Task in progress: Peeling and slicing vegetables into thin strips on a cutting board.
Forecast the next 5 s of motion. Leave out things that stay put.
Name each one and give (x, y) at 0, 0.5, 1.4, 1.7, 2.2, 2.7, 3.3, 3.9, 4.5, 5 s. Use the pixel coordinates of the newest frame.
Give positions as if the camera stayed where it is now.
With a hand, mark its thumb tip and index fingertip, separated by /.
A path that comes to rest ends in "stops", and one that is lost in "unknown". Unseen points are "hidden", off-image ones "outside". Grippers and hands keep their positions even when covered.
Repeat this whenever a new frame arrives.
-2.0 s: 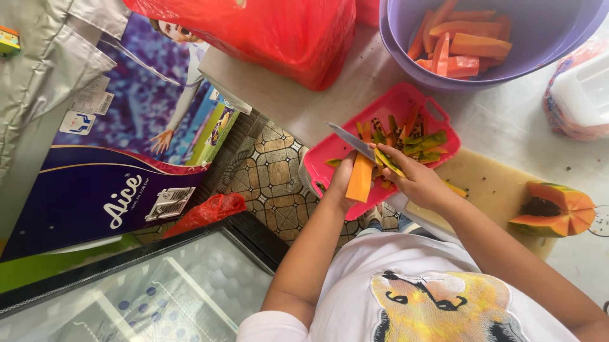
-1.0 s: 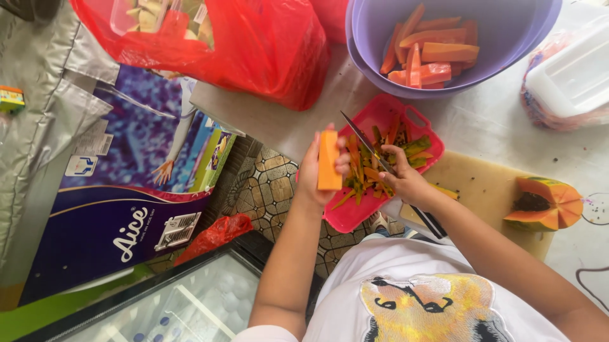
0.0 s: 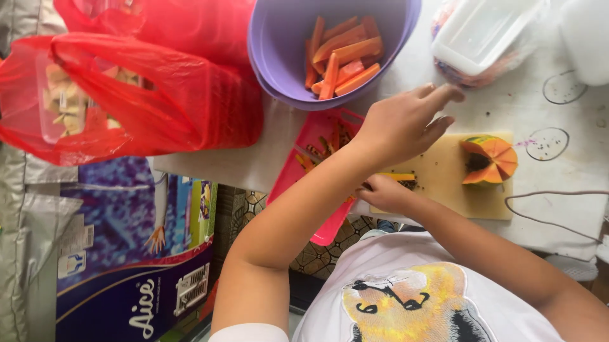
black-handled kitchen knife: (410, 189) (474, 201) (492, 189) (434, 184) (339, 205) (326, 214) (319, 204) (323, 183) (353, 196) (358, 200)
papaya wedge: hidden (466, 156) (452, 139) (403, 145) (334, 175) (318, 184) (324, 195) (328, 202) (317, 207) (325, 186)
left hand: (448, 121)/(458, 97) (457, 162)/(494, 127) (449, 136)/(457, 117) (385, 131)/(396, 132) (320, 164)/(328, 161) (306, 176)/(310, 167) (306, 181)/(311, 174) (319, 188)/(324, 184) (304, 190)/(311, 190) (317, 166)/(318, 165)
right hand: (359, 191)/(349, 180) (474, 231)/(471, 216) (483, 220)/(485, 209) (451, 213)/(445, 185) (347, 215)/(333, 186) (337, 225)/(320, 200) (331, 214)/(316, 192) (330, 195)/(319, 175) (338, 169)/(330, 202) (350, 209)/(352, 208)

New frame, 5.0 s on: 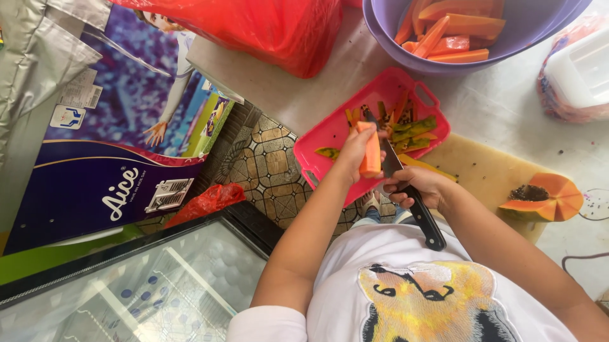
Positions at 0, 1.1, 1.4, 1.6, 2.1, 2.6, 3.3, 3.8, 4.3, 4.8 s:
black-handled kitchen knife: (400, 177) (421, 188) (379, 174) (368, 177) (365, 176) (368, 161) (364, 140) (352, 160) (349, 178) (351, 174)
papaya wedge: (370, 150) (351, 140) (369, 151) (369, 152) (366, 150) (372, 161) (366, 173) (347, 164) (347, 154) (348, 153)
left hand: (374, 127)/(372, 126) (335, 122)/(347, 120) (359, 141)/(368, 140) (359, 135)/(364, 136) (356, 129)/(360, 130) (363, 133)/(370, 132) (364, 145)/(370, 146) (337, 138)/(349, 141) (338, 137)/(350, 138) (336, 133)/(352, 133)
right hand: (387, 183)/(389, 183) (415, 165)/(407, 193) (387, 187)/(379, 162) (380, 192)/(372, 166) (378, 190)/(371, 164) (380, 175)/(372, 150) (378, 156)/(369, 136) (361, 171)/(354, 156) (354, 187)/(345, 162) (360, 187)/(353, 157)

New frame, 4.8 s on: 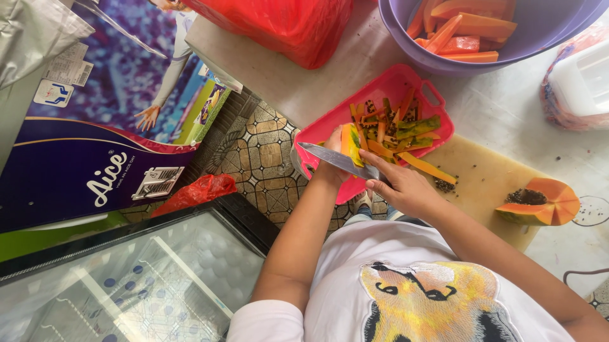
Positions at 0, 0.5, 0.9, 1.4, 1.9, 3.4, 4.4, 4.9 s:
black-handled kitchen knife: (358, 168) (359, 157) (360, 149) (363, 143) (368, 142) (361, 150) (427, 152) outside
papaya wedge: (351, 147) (354, 149) (358, 150) (362, 156) (362, 152) (352, 156) (363, 118) (485, 36)
left hand: (340, 126)/(356, 126) (347, 125)/(360, 125) (354, 123)/(368, 125) (360, 127)/(373, 128) (365, 166)/(379, 111) (357, 167)/(363, 124) (378, 118)/(377, 71) (555, 199)/(538, 169)
right hand: (367, 181)/(361, 151) (369, 173)/(363, 146) (372, 166)/(368, 137) (377, 161)/(372, 136) (381, 162)/(386, 121) (370, 166)/(370, 134) (426, 153)/(413, 144) outside

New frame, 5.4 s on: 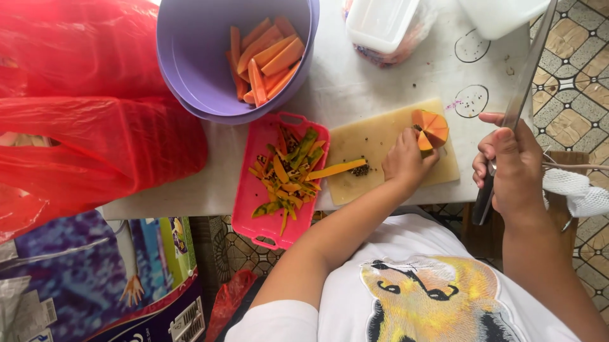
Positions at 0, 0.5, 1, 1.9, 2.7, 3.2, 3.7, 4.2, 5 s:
black-handled kitchen knife: (512, 116) (470, 119) (320, 194) (288, 205) (280, 180) (320, 187) (324, 196) (344, 193) (279, 224)
papaya wedge: (423, 143) (394, 147) (319, 167) (298, 190) (292, 200) (280, 209) (289, 200) (278, 191) (274, 192)
left hand: (437, 151)/(416, 141) (386, 142)/(373, 132) (309, 163)/(316, 153) (285, 180)/(285, 167) (283, 186)/(291, 182) (269, 197)/(271, 189) (284, 180)/(285, 178) (266, 176)/(267, 176) (259, 180)/(263, 174)
right hand: (503, 126)/(484, 121) (461, 135)/(446, 127) (340, 207)/(324, 177) (309, 213)/(290, 193) (293, 188)/(279, 170) (295, 168)/(309, 197) (296, 171)/(317, 206) (324, 176)/(334, 207) (293, 231)/(275, 214)

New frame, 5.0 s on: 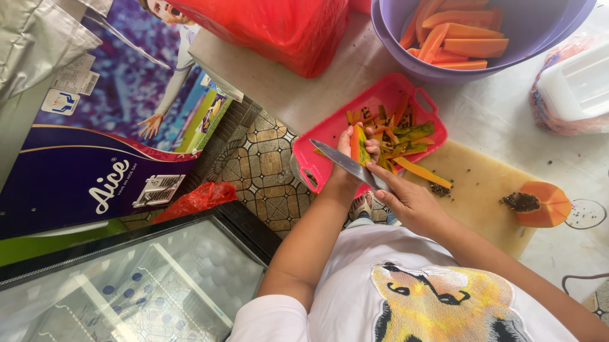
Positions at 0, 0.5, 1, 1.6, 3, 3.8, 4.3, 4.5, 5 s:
black-handled kitchen knife: (365, 175) (365, 165) (367, 154) (367, 143) (356, 173) (369, 158) (374, 145) (373, 143) (360, 164)
papaya wedge: (359, 147) (365, 157) (368, 163) (370, 174) (357, 150) (368, 163) (373, 174) (373, 176) (348, 162)
left hand: (352, 128)/(361, 126) (357, 134)/(366, 131) (363, 135)/(375, 136) (366, 139)/(377, 144) (346, 128)/(358, 126) (358, 135)/(369, 135) (362, 140)/(373, 142) (365, 142)/(374, 145) (346, 139)/(351, 140)
right hand: (376, 190)/(367, 164) (370, 178)/(362, 149) (376, 170)/(370, 142) (371, 156)/(369, 138) (366, 186)/(363, 157) (382, 172)/(372, 143) (392, 163)/(381, 137) (378, 159)/(380, 142) (367, 169)/(362, 152)

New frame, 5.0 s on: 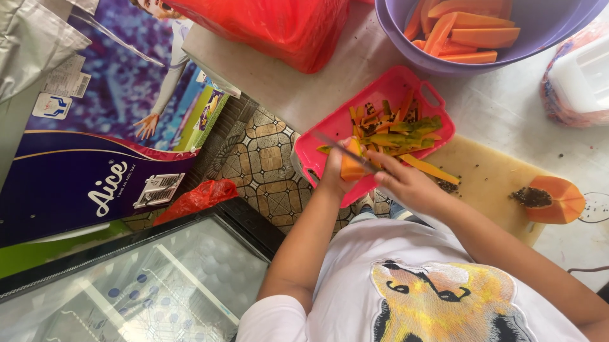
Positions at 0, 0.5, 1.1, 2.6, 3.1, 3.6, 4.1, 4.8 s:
black-handled kitchen knife: (366, 164) (363, 174) (372, 155) (533, 224) (560, 196) (565, 195) (575, 202) (423, 176)
papaya wedge: (352, 160) (355, 154) (364, 167) (425, 45) (435, 55) stops
papaya wedge: hidden hidden hidden (561, 189) (525, 195) (537, 200) (527, 166) (412, 139)
left hand: (350, 137)/(355, 138) (352, 133)/(358, 129) (361, 133)/(379, 135) (524, 33)/outside (514, 193)/(527, 187) (516, 206)/(543, 194) (530, 162)/(521, 155) (408, 126)/(412, 118)
right hand: (375, 170)/(368, 151) (370, 186)/(364, 159) (383, 170)/(377, 144) (507, 245)/(547, 230) (534, 211)/(570, 206) (542, 209)/(568, 207) (551, 215)/(586, 215) (430, 192)/(431, 156)

